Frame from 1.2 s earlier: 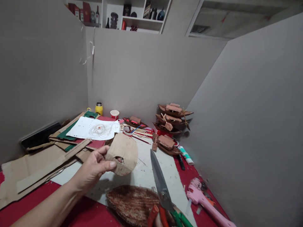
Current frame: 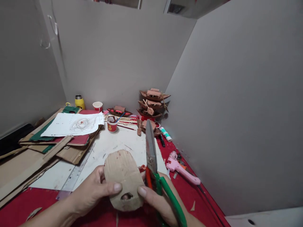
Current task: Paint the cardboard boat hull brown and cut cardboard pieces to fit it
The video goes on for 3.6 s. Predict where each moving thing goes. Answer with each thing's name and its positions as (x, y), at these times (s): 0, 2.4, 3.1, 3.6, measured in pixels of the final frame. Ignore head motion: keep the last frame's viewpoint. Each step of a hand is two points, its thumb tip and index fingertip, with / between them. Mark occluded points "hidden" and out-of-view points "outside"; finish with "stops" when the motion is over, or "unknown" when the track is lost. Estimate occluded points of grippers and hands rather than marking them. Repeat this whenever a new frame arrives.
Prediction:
rounded cardboard piece with a hole: (124, 180) (102, 153) (106, 155) (106, 162)
large scissors with green and red handles: (152, 167) hidden (135, 178) (135, 182)
left hand: (122, 185)/(130, 172) (98, 154)/(93, 151) (100, 159)/(98, 158) (102, 160)/(98, 157)

